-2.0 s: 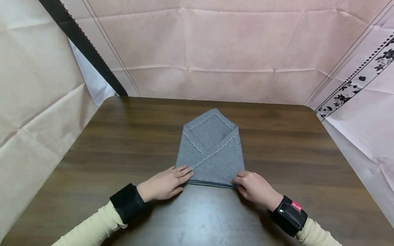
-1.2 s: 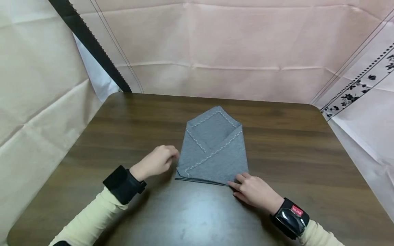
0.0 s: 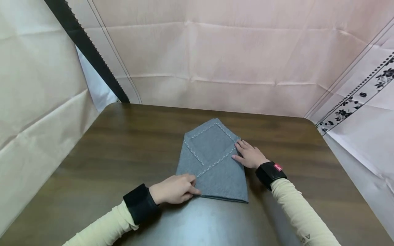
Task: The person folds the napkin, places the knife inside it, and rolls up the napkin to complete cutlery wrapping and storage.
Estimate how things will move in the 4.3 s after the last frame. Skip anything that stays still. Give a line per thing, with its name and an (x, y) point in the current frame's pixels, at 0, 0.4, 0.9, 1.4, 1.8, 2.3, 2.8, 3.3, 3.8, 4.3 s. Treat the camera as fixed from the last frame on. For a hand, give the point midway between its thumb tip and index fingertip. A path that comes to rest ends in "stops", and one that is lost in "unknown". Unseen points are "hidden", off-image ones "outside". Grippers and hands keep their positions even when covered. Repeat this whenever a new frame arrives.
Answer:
gray cloth napkin with white stitching: (214, 163) (214, 163) (214, 163) (211, 162) (212, 159) (213, 153) stops
left hand: (195, 195) (192, 193) (183, 191) (187, 190) (187, 185) (190, 169) (186, 165) (201, 182) (189, 176) (181, 176)
right hand: (233, 151) (233, 152) (225, 195) (230, 191) (232, 188) (233, 173) (235, 171) (230, 173) (234, 173) (232, 177)

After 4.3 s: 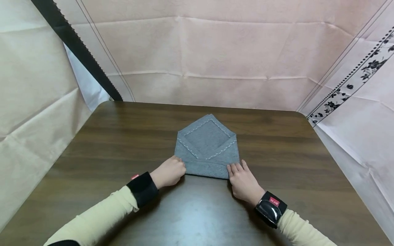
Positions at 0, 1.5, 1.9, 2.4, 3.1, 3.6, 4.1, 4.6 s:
left hand: (178, 173) (179, 163) (182, 160) (189, 168) (188, 165) (181, 162) (178, 154) (180, 154)
right hand: (228, 172) (237, 166) (236, 164) (228, 169) (230, 167) (236, 169) (238, 160) (237, 158)

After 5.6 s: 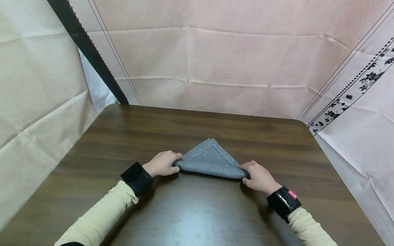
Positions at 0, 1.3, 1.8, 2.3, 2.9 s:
gray cloth napkin with white stitching: (210, 162) (212, 160) (211, 170) (209, 167) (209, 165)
left hand: (179, 164) (191, 161) (185, 169) (185, 158) (200, 165)
right hand: (239, 172) (229, 165) (233, 174) (234, 162) (219, 167)

